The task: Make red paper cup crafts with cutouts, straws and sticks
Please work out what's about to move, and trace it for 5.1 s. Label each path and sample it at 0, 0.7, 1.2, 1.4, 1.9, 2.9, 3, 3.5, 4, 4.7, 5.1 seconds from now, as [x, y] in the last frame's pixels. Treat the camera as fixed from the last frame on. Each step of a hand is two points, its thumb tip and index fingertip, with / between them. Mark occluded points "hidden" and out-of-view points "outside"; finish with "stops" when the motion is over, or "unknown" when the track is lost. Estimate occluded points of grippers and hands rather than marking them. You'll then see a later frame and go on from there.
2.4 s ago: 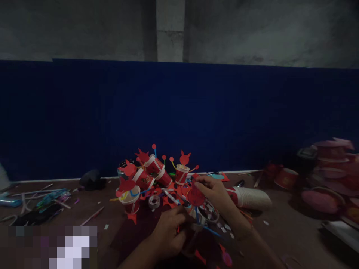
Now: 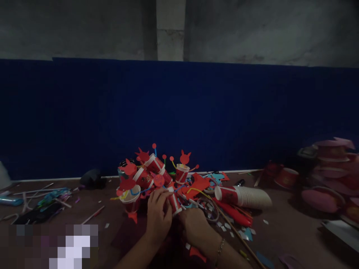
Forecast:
small roll of clear tape: hidden hidden hidden [192, 195] [183, 198] [178, 196] stops
left hand: [166, 201]/[173, 194] [178, 208]/[179, 196] [174, 202]/[178, 207] [177, 203]/[181, 203] [179, 208]/[181, 194] [178, 203]/[179, 206] [178, 203]/[178, 208] [168, 192]/[173, 195] [171, 194]/[173, 194] [177, 197]/[175, 193] [174, 195]/[175, 196]
right hand: [183, 226]/[183, 225] [185, 205]/[186, 208] [205, 213]/[202, 213] [198, 204]/[194, 205] [184, 201]/[183, 202] [184, 204]/[182, 208] [182, 205]/[182, 210] [196, 200]/[195, 205] [181, 195]/[181, 199] [183, 200]/[184, 190] [179, 201]/[179, 192]

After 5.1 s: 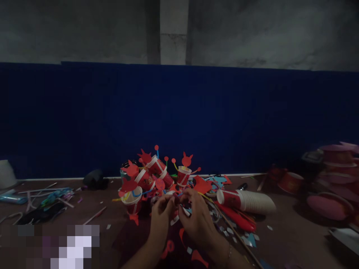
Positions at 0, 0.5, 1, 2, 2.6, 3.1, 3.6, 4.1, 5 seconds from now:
left hand: [176, 198]/[177, 199] [176, 197]/[175, 202] [184, 204]/[180, 207] [177, 197]/[174, 202] [178, 198]/[176, 204] [176, 196]/[175, 201] [176, 197]/[175, 201] [177, 199]/[177, 204] [178, 200]/[177, 205]
right hand: [181, 203]/[181, 195] [181, 198]/[183, 203] [185, 200]/[186, 198] [180, 203]/[183, 205] [180, 203]/[184, 206] [181, 200]/[182, 199] [182, 200]/[179, 203] stops

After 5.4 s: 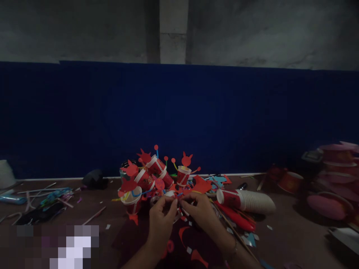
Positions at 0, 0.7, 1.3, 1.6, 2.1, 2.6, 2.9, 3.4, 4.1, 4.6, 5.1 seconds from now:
small roll of clear tape: [179, 200] [179, 197] [182, 195] [183, 195] [182, 195] [179, 197] [180, 198] [181, 198] [192, 197] [187, 192] [195, 183]
left hand: [178, 200]/[177, 204] [175, 198]/[175, 202] [182, 201]/[181, 203] [183, 201]/[181, 207] [183, 201]/[182, 209] [179, 199]/[179, 206] [179, 201]/[181, 207] [181, 203]/[182, 212] [180, 203]/[181, 209] [176, 203]/[183, 204] [177, 215]/[176, 192]
right hand: [181, 200]/[178, 202] [182, 199]/[179, 197] [183, 194]/[185, 201] [183, 196]/[185, 203] [182, 196]/[185, 203] [182, 199]/[179, 202] [183, 200]/[179, 205] [185, 201]/[182, 207] [199, 198]/[195, 200] [187, 191]/[189, 196] [190, 187]/[193, 190]

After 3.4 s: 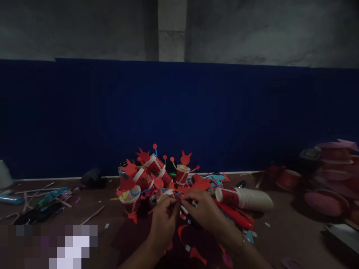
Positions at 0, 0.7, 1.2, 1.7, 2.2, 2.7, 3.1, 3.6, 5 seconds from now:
red paper cup craft with animal-head cutout and straw arms: [168, 201] [168, 200] [168, 200] [169, 203] [183, 214] [185, 215] stops
small roll of clear tape: [180, 197] [190, 195] [186, 191] [193, 182] [196, 179] [195, 180] [195, 180] [194, 180] [191, 182]
left hand: [180, 201]/[181, 210] [178, 201]/[180, 208] [175, 201]/[182, 202] [176, 214]/[175, 191] [178, 232]/[189, 211] [181, 235]/[192, 214] [180, 232]/[190, 211] [179, 232]/[188, 209] [181, 238]/[194, 216]
right hand: [183, 200]/[181, 205] [198, 196]/[193, 198] [185, 189]/[188, 195] [189, 186]/[192, 189] [192, 183]/[196, 185] [190, 184]/[194, 186] [191, 185]/[193, 185] [190, 185]/[193, 185] [187, 187]/[188, 190]

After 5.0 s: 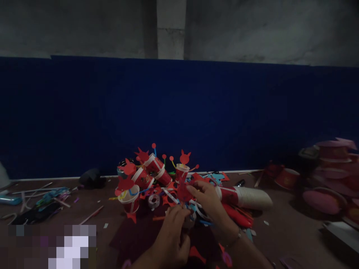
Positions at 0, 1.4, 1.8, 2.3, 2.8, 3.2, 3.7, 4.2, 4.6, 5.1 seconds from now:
red paper cup craft with animal-head cutout and straw arms: [185, 216] [179, 191] [182, 207] [179, 203] [181, 216] [182, 223] [182, 229] stops
left hand: [181, 237]/[193, 215] [168, 206]/[169, 202] [169, 195]/[172, 200] [167, 197]/[168, 195] [167, 195]/[169, 194] [168, 196]/[172, 201] [172, 201]/[171, 199] [175, 201]/[175, 199] [177, 198]/[176, 200] [162, 192]/[175, 193]
right hand: [187, 186]/[187, 190] [192, 188]/[188, 189] [193, 191]/[191, 189] [192, 192]/[192, 196] [193, 193]/[192, 193] [192, 194]/[188, 198] [188, 197]/[187, 205] [186, 198]/[187, 202] stops

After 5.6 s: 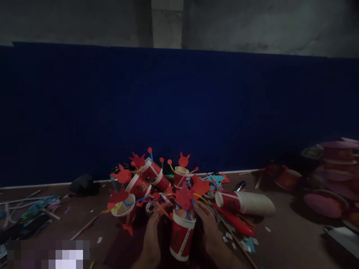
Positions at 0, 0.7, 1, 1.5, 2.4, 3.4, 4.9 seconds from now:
red paper cup craft with animal-head cutout and straw arms: [182, 234] [183, 247] [182, 246] [183, 250] [191, 238] [169, 206] [171, 205]
left hand: [161, 209]/[169, 205] [175, 211]/[175, 211] [177, 210]/[175, 217] [178, 213]/[176, 223] [165, 212]/[174, 199] [169, 207]/[159, 199] [178, 218]/[178, 218]
right hand: [193, 205]/[194, 210] [187, 208]/[187, 218] [185, 209]/[185, 215] [185, 211]/[189, 220] [198, 198]/[196, 204] [171, 262]/[166, 251] [208, 220]/[203, 219]

